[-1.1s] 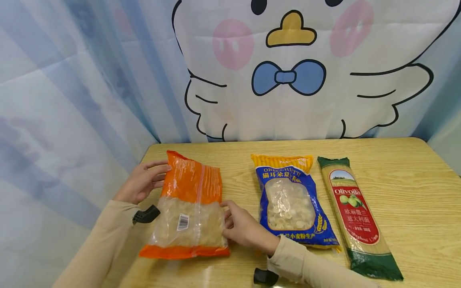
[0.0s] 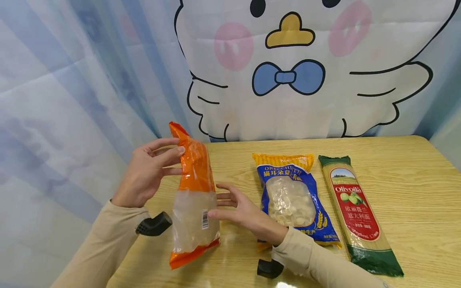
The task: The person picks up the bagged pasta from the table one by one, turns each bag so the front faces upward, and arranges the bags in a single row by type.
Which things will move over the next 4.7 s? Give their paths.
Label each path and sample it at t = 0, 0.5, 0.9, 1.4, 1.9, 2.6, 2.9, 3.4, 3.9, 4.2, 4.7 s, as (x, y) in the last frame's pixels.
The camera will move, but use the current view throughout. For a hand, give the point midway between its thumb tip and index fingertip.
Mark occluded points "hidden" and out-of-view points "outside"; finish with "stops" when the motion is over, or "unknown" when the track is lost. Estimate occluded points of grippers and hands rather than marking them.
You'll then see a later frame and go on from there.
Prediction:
orange and clear pasta bag: (194, 197) (199, 196) (204, 198) (210, 191) (211, 192) (213, 189) (211, 192) (208, 191) (216, 193) stops
left hand: (185, 145) (196, 145) (196, 149) (192, 156) (200, 178) (200, 178) (194, 170) (197, 167) (204, 170) (203, 174) (200, 180)
right hand: (213, 196) (211, 195) (216, 194) (224, 189) (228, 187) (231, 185) (232, 183) (227, 186) (232, 185) stops

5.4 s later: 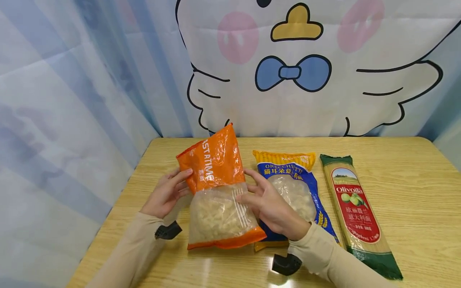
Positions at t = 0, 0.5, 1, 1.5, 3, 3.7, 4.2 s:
orange and clear pasta bag: (218, 190) (212, 186) (207, 183) (203, 182) (205, 192) (207, 196) (208, 196)
left hand: (194, 167) (182, 155) (179, 149) (173, 145) (177, 154) (184, 160) (186, 162)
right hand: (241, 181) (239, 183) (227, 191) (224, 192) (230, 201) (230, 207) (231, 210)

